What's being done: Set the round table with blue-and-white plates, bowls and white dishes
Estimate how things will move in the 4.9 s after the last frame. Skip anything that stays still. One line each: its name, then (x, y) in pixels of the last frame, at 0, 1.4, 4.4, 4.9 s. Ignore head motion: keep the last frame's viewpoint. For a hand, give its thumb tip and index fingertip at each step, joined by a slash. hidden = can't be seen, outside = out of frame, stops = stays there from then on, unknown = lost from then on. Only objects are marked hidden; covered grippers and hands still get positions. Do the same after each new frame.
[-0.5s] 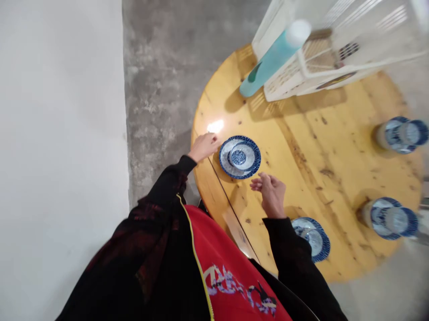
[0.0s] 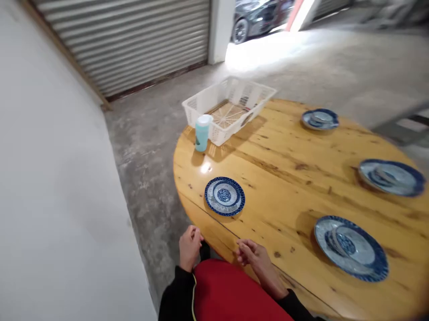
left hand: (197, 228)/(200, 234) outside (359, 73)/(360, 74) (314, 68)/(315, 68)
right hand: (236, 240)/(237, 245) outside (350, 73)/(340, 81) unknown

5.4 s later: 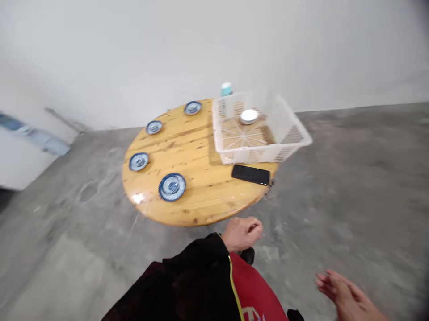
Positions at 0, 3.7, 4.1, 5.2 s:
small white dish: (249, 115) (184, 142) (184, 140) (193, 158)
left hand: (257, 229)/(260, 235) (178, 145)/(181, 146) (177, 143)/(178, 144) (181, 158)/(182, 159)

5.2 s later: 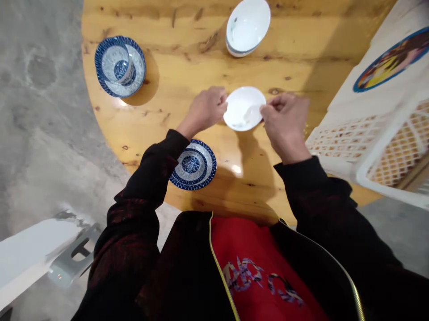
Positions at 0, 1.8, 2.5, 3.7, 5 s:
small white dish: (245, 109) (229, 185) stops
small white dish: (248, 25) (248, 25) (248, 25) (248, 25) (148, 89)
left hand: (222, 106)/(224, 109) (135, 207)/(141, 201) (101, 192)/(109, 189) (206, 19)/(204, 30) (131, 86)/(132, 85)
right hand: (260, 109)/(258, 111) (248, 195)/(249, 197) (143, 201)/(148, 203) (247, 49)/(243, 53) (156, 103)/(155, 100)

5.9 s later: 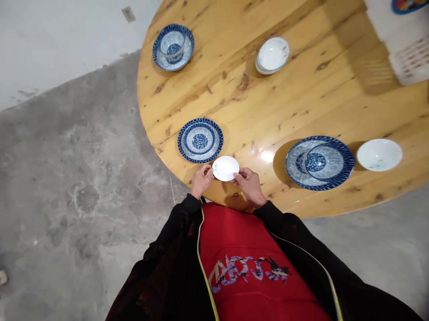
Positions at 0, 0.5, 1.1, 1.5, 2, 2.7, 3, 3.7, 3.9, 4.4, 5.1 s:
left hand: (212, 169)/(214, 170) (207, 170)/(208, 172) (193, 175)/(194, 177) (179, 178)/(179, 182) (176, 179)/(177, 182) (125, 148)/(130, 152) (125, 133)/(129, 137) (136, 81)/(139, 88) (141, 69)/(143, 78) (155, 54)/(157, 62) (161, 34)/(163, 44)
right hand: (232, 172)/(235, 173) (235, 173)/(236, 176) (231, 188)/(230, 192) (214, 185)/(215, 188) (207, 181)/(208, 182) (143, 157)/(146, 160) (137, 148)/(142, 152) (145, 108)/(144, 114) (150, 107)/(148, 110) (162, 90)/(159, 88) (168, 73)/(166, 74)

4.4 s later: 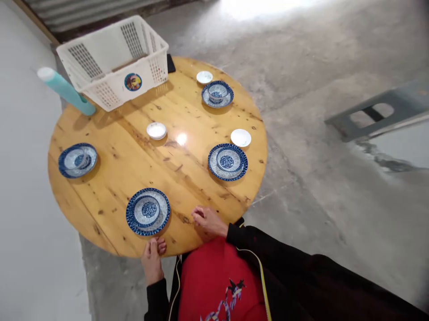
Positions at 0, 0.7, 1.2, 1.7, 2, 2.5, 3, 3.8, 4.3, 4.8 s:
small white floral dish: (156, 130) (156, 130) (156, 130) (156, 130) (156, 130) (156, 130) (156, 130) (161, 134) (159, 135) (166, 140)
left hand: (156, 237)/(158, 239) (135, 235)/(138, 235) (131, 234)/(134, 236) (129, 233)/(133, 235) (129, 233)/(133, 236) (133, 231)/(135, 231) (122, 167)/(125, 170) (153, 138)/(152, 136) (153, 140)/(153, 138) (155, 146)/(154, 149)
right hand: (195, 217)/(194, 220) (180, 211)/(181, 213) (176, 177)/(178, 180) unknown

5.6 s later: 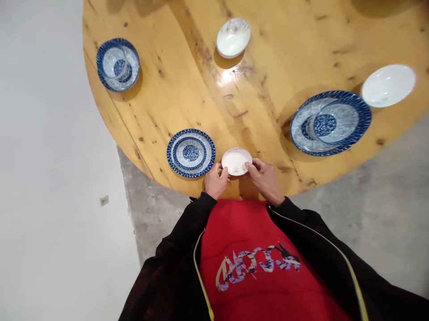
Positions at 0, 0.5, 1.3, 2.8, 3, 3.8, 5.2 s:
small white floral dish: (237, 161) (232, 163) (232, 164) (229, 167) stops
small white floral dish: (233, 37) (233, 37) (233, 37) (233, 37) (233, 37) (170, 83) (132, 112)
left hand: (226, 168)/(225, 171) (224, 171)/(224, 173) (222, 171)/(222, 173) (203, 87)/(202, 96) (214, 62)/(211, 66) (166, 96)/(169, 99) (131, 146)/(135, 147)
right hand: (244, 162)/(244, 166) (239, 165)/(240, 167) (238, 166)/(240, 166) (248, 75)/(248, 81) unknown

